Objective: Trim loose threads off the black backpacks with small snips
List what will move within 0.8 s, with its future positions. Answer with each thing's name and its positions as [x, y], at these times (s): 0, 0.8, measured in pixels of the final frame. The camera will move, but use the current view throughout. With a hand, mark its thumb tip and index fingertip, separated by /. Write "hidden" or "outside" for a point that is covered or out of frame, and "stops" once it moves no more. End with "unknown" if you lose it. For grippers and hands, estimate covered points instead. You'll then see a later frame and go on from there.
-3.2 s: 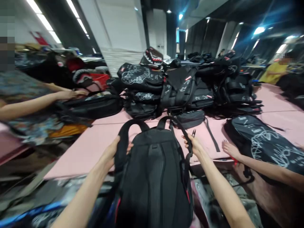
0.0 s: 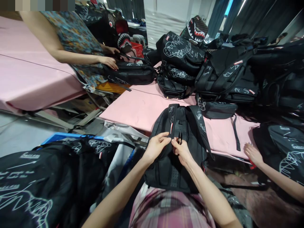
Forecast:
left hand: [171, 140]/[170, 136] [171, 143]/[170, 145]

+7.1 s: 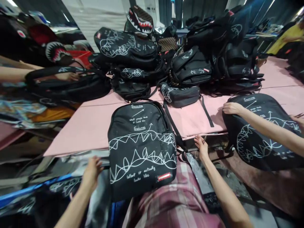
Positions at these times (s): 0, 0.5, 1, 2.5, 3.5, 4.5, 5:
black backpack with white scribble print: [142, 149] [143, 147] [149, 151] [148, 148] [144, 151] stops
small black thread snips: [204, 139] [194, 155] [207, 165] hidden [187, 173] stops
left hand: [99, 154]/[105, 154] [119, 159]/[122, 158] [130, 171]/[133, 166] [196, 166]/[191, 168] [166, 185]/[168, 184] [168, 183]/[169, 182] [178, 176]/[176, 178]
right hand: [195, 139]/[193, 137] [189, 152]/[187, 151] [197, 165]/[197, 163] [197, 177]/[195, 175] [187, 176]/[185, 172] [188, 176]/[185, 173] [190, 176]/[187, 173]

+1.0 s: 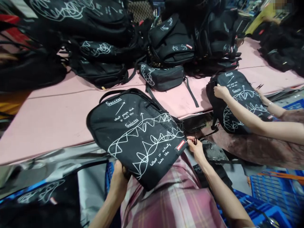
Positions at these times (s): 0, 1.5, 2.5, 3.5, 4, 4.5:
small black thread snips: [195, 139] hidden [178, 149] [177, 150] stops
left hand: [119, 157]/[122, 153] [185, 141]/[182, 144] [159, 162]/[161, 161] [161, 159]/[162, 159] [170, 152]/[169, 155] [169, 150]/[169, 155]
right hand: [187, 140]/[186, 139] [188, 150]/[186, 149] [178, 151]/[176, 148] stops

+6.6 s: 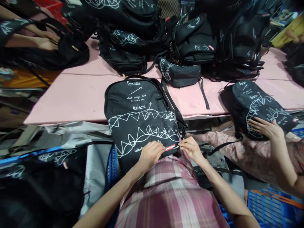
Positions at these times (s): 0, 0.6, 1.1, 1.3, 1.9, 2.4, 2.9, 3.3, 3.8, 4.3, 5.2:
left hand: [164, 149]/[165, 151] [163, 150]/[164, 152] [163, 150]/[165, 152] [162, 151]/[164, 152] [160, 149]/[161, 150] [162, 150]/[161, 156] [162, 150]/[161, 156] [162, 150]/[161, 156] [162, 150]/[161, 156] [161, 150]/[161, 156] [166, 155]/[165, 160]
right hand: [181, 148]/[178, 145] [179, 149]/[176, 146] [177, 150]/[174, 146] [175, 150]/[172, 147] [183, 145]/[180, 141] [184, 144]/[183, 146] [182, 144]/[182, 144] [181, 144]/[180, 144] [176, 145]/[176, 145] [171, 146]/[172, 146] [177, 143]/[177, 145]

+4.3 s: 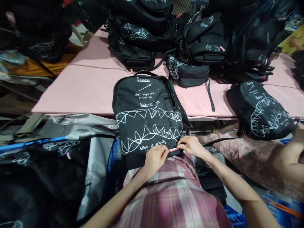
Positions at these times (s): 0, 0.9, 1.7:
small black thread snips: [181, 144] [184, 143] [192, 121]
left hand: [167, 149]/[167, 155] [171, 155]/[170, 159] [172, 141]/[171, 145]
right hand: [177, 146]/[178, 146] [183, 144]/[182, 145] [194, 120]/[192, 121]

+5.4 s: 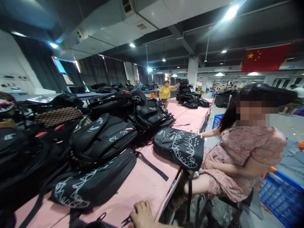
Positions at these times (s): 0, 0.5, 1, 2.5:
small black thread snips: [126, 222] [150, 215] outside outside
right hand: outside/[129, 217] [148, 208]/[146, 217] outside outside

